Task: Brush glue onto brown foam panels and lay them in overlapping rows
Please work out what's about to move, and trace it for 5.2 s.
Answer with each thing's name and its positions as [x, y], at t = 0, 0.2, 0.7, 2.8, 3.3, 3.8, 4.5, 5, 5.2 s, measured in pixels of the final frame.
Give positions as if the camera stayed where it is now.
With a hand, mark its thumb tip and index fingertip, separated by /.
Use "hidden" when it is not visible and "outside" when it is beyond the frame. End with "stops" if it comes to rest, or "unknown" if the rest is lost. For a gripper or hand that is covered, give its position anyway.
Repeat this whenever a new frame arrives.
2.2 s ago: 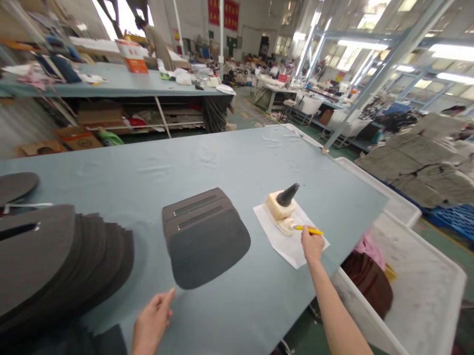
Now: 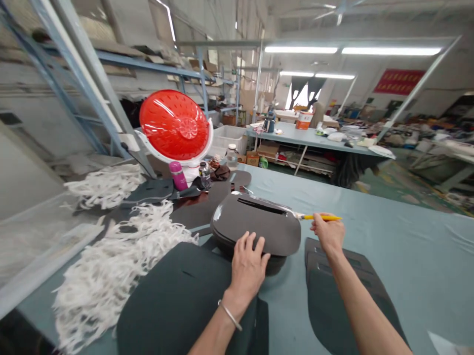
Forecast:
yellow-handled glue brush: [317, 217] [332, 254] [272, 262] hidden outside [445, 350] [438, 347] stops
brown slotted foam panel: [258, 224] [258, 224] [258, 224] [346, 275] [360, 335] [353, 328] [356, 327] stops
left hand: [266, 254]/[266, 239] [268, 256]/[267, 241] [223, 222]/[229, 218] [381, 264]/[369, 249] [336, 306]/[328, 307] [323, 299]/[316, 295] [317, 296]/[312, 293] stops
right hand: [320, 218]/[317, 219] [331, 247]/[330, 251] [269, 262]/[269, 258] unknown

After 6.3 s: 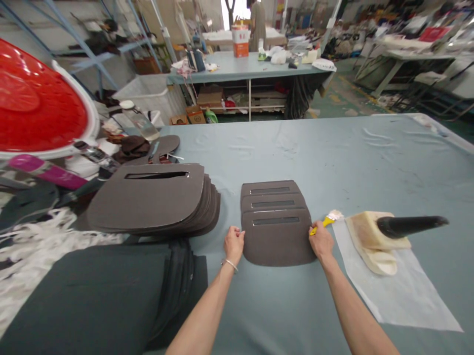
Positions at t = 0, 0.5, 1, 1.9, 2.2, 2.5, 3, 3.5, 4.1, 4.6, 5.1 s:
yellow-handled glue brush: [325, 223] [325, 224] [330, 219] [266, 264] [287, 262] [315, 251] [330, 237] [257, 185] [60, 184] [185, 157] [63, 240]
brown slotted foam panel: [278, 237] [277, 237] [279, 238] [274, 216] stops
dark green fabric piece: [93, 296] [93, 296] [93, 296] [244, 280] [251, 283] [265, 273] [280, 258] [275, 241] stops
left hand: [243, 232]/[239, 231] [242, 232]/[239, 232] [237, 236]/[233, 232] [220, 290]/[213, 276] [225, 273]/[212, 262] [228, 271]/[226, 274] [247, 255]/[245, 243] [166, 239]/[163, 228] [135, 229]/[122, 217] [133, 228]/[121, 214] [46, 215]/[79, 205]
right hand: [312, 228]/[314, 228] [314, 229]/[314, 228] [314, 229]/[318, 226] [254, 282]/[254, 274] [273, 278]/[273, 270] [298, 258]/[299, 255] [317, 244]/[316, 239] [246, 200]/[255, 181] [48, 184]/[66, 183] [177, 155]/[185, 164] [53, 238]/[68, 236]

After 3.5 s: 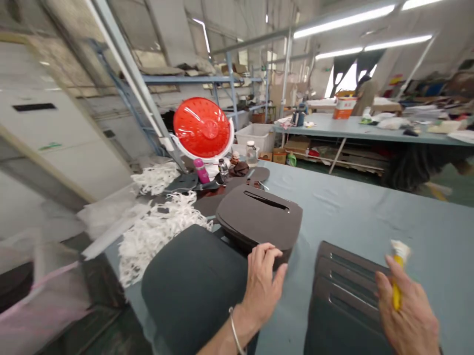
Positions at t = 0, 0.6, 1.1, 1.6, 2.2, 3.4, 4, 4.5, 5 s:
yellow-handled glue brush: [398, 271] [228, 189] [307, 202] [241, 231] [250, 200] [309, 225] outside outside outside
brown slotted foam panel: [261, 216] [261, 216] [261, 216] [261, 216] [261, 216] [249, 212] [291, 288] outside outside
left hand: [282, 268]/[282, 256] [252, 240]/[248, 226] [252, 239]/[249, 224] [225, 207]/[234, 207] [237, 215]/[236, 206] [288, 217]/[283, 212] unknown
right hand: [380, 281]/[387, 263] [226, 187]/[229, 189] [302, 199]/[301, 207] [240, 228]/[241, 230] [247, 201]/[251, 201] [302, 223]/[303, 218] unknown

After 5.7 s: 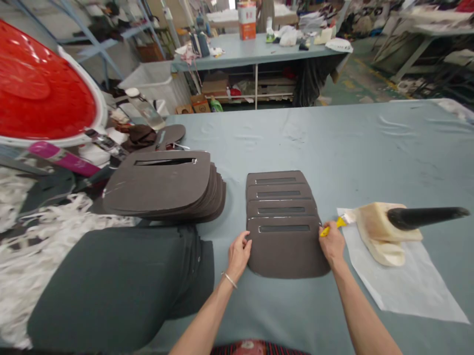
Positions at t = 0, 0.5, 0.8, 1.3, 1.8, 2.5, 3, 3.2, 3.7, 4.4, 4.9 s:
yellow-handled glue brush: [337, 224] [336, 224] [338, 223] [337, 224] [336, 223] [250, 241] [227, 249] [282, 250] [342, 254] [248, 179] [66, 180]
brown slotted foam panel: [287, 248] [286, 247] [286, 246] [287, 247] [288, 249] [275, 222] stops
dark green fabric piece: [107, 286] [107, 286] [107, 286] [107, 286] [107, 286] [122, 285] [176, 281] [228, 268] [288, 271] hidden hidden
left hand: [249, 242]/[250, 233] [250, 242]/[250, 234] [251, 242]/[251, 234] [251, 242]/[251, 234] [250, 242]/[251, 233] [156, 288]/[153, 291] [126, 279]/[108, 277] [190, 269]/[190, 265] [253, 261]/[250, 251] [156, 215]/[144, 200] [156, 211]/[141, 196]
right hand: [322, 228]/[325, 227] [322, 228]/[324, 227] [323, 228]/[325, 227] [322, 228]/[324, 227] [321, 228]/[323, 226] [233, 257]/[240, 248] [211, 266]/[218, 262] [266, 259]/[271, 258] [328, 260]/[328, 259] [239, 183]/[247, 172] [60, 173]/[69, 176]

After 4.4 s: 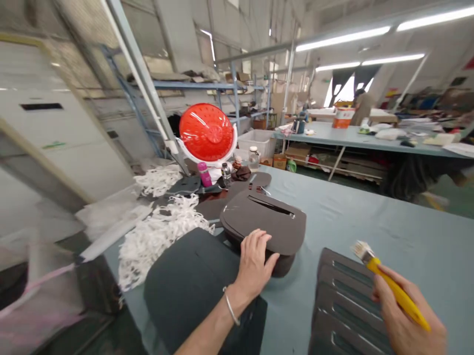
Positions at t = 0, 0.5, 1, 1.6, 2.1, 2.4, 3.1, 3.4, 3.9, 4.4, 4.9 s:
yellow-handled glue brush: [387, 280] [228, 199] [296, 198] [298, 256] [319, 263] [247, 200] [319, 216] [326, 234] [331, 243] outside outside
brown slotted foam panel: [264, 220] [264, 220] [264, 220] [264, 220] [264, 220] [264, 220] [264, 220] [258, 219] [258, 221] [340, 273] outside
left hand: [276, 257]/[273, 240] [265, 249]/[258, 230] [262, 248]/[258, 230] [248, 227]/[250, 219] [238, 219]/[239, 211] [240, 219]/[240, 212] [241, 220]/[241, 213] [294, 227]/[289, 218] [302, 222]/[297, 227] [324, 256]/[325, 247] outside
right hand: [378, 281]/[379, 268] [230, 195]/[229, 197] [295, 197]/[294, 203] [286, 247]/[285, 251] [311, 254]/[313, 256] [247, 199]/[247, 199] [313, 214]/[313, 213] [316, 229]/[315, 224] [315, 244]/[311, 236] [415, 300]/[397, 291] outside

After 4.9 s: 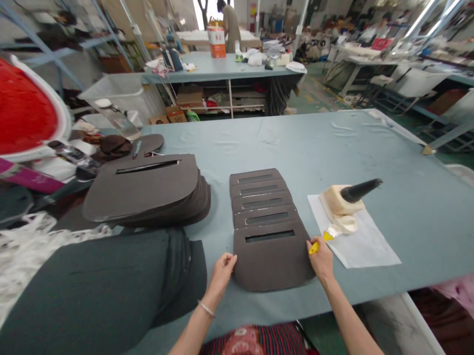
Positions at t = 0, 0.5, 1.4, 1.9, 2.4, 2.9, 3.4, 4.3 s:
yellow-handled glue brush: [321, 242] [322, 240] [320, 240] [318, 240] [270, 246] [189, 257] [266, 249] [332, 252]
dark green fabric piece: [85, 291] [85, 291] [85, 291] [85, 291] [106, 285] [149, 297] [223, 271] [279, 278]
left hand: [238, 256]/[235, 263] [241, 258]/[238, 255] [241, 258]/[239, 249] [241, 259]/[240, 250] [133, 285]/[123, 276] [126, 287]/[121, 282] [190, 275]/[184, 269] [246, 280]/[245, 267]

